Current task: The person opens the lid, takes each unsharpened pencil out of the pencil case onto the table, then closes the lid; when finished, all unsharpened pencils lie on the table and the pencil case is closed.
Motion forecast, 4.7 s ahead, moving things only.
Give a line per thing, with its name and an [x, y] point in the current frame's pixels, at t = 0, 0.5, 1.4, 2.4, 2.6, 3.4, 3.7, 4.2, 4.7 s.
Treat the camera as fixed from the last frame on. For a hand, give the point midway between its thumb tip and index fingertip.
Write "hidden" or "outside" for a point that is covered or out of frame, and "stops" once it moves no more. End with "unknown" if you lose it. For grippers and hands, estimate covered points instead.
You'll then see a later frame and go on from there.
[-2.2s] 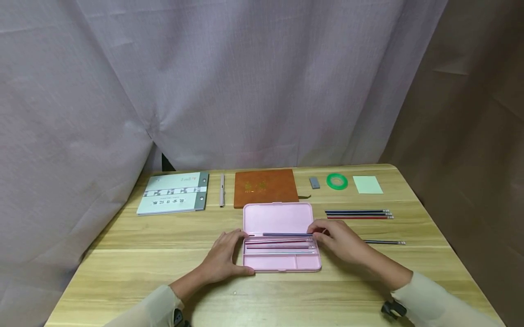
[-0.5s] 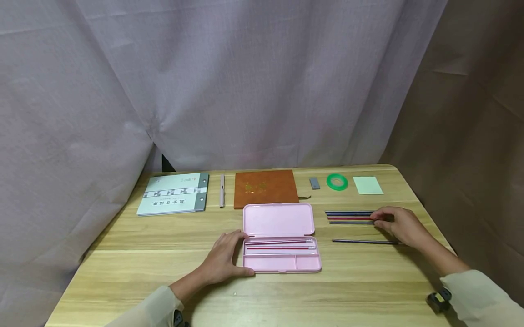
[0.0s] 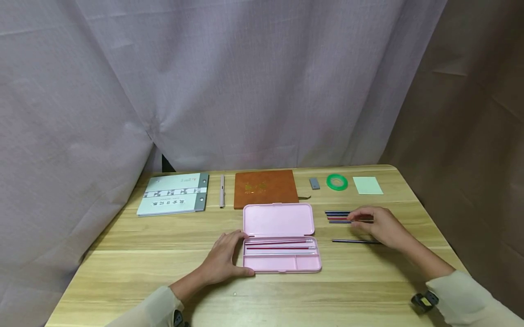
red pencil: [279, 243] [279, 243] [279, 251] [279, 253] [279, 250] [325, 231] [352, 229] [363, 228] [364, 230]
right hand: [358, 221] [321, 232] [293, 249] [293, 249] [293, 248] [339, 231] [365, 228] [376, 227] [375, 223]

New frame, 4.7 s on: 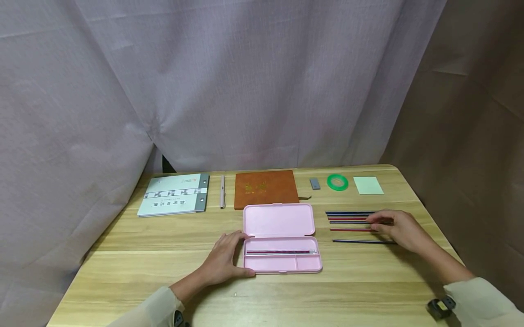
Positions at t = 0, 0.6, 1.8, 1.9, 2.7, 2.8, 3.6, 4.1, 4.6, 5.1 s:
red pencil: [281, 252] [281, 252] [280, 254] [281, 254] [282, 243] [285, 241] [354, 222] [364, 225] stops
right hand: [375, 223] [340, 229] [294, 252] [294, 252] [292, 244] [298, 242] [365, 225] [376, 223] [375, 219] [349, 224]

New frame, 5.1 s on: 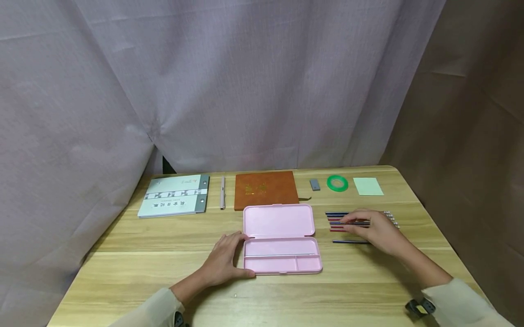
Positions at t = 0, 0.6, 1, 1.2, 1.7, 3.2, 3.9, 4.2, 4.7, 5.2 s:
pink pencil case: [282, 241] [282, 241] [282, 241] [282, 241] [282, 241] [282, 241] [282, 241] [282, 241] [282, 240] [282, 253]
pale green pencil: [282, 254] [282, 254] [282, 254] [281, 256] [281, 254] [367, 235] stops
right hand: [349, 224] [302, 243] [294, 253] [293, 254] [294, 253] [378, 233] [352, 222] [324, 210] [322, 206] [322, 243]

